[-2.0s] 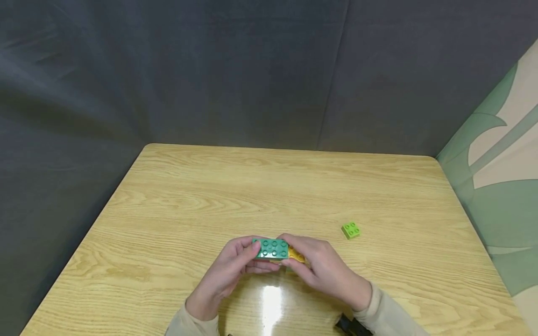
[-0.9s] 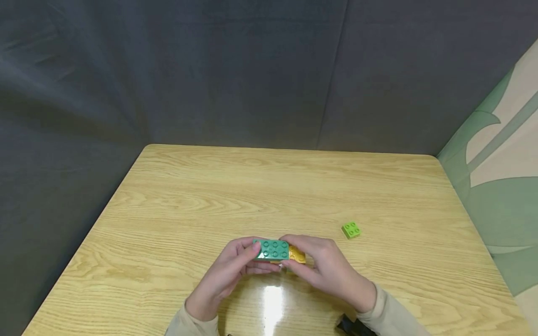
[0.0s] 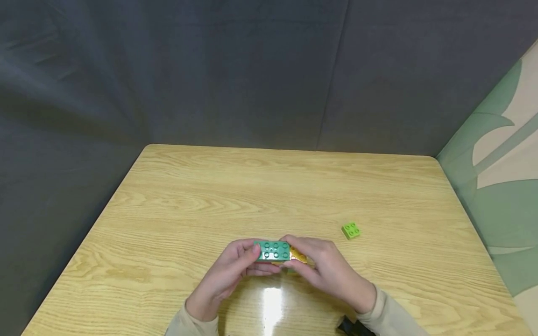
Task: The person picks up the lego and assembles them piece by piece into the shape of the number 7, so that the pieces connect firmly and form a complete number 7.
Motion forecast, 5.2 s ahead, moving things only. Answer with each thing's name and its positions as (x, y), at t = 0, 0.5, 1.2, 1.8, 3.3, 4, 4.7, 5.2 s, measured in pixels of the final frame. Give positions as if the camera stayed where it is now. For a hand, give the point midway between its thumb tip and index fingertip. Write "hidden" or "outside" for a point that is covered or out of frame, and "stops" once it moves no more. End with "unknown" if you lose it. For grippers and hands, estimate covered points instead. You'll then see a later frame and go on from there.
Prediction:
right hand: (285, 254) (287, 253) (287, 253) (286, 251) (289, 251) (288, 252) (289, 251) (296, 251)

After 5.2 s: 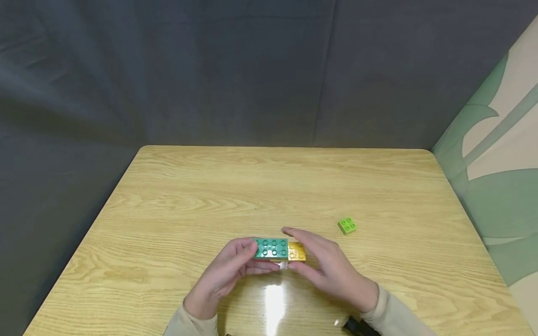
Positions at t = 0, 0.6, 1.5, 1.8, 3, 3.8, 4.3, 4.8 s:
right hand: (292, 248) (315, 242) (342, 228) (350, 226) (355, 222) (352, 223) (353, 225) (350, 230)

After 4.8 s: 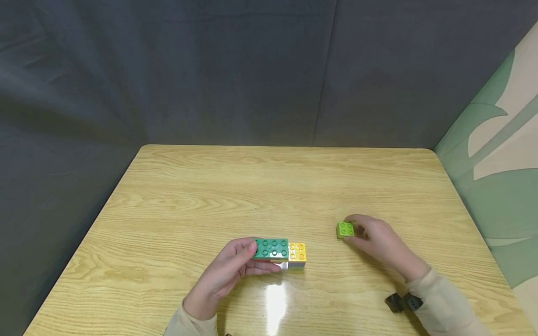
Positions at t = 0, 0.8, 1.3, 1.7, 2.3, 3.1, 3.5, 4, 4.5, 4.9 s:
lime green 2x2 brick: (346, 230) (337, 232) (333, 236) (330, 238) (324, 238) (311, 244) (306, 246) (302, 247) stops
right hand: (351, 231) (343, 233) (339, 237) (336, 239) (331, 241) (317, 247) (312, 248) (307, 249) (305, 252) (303, 253)

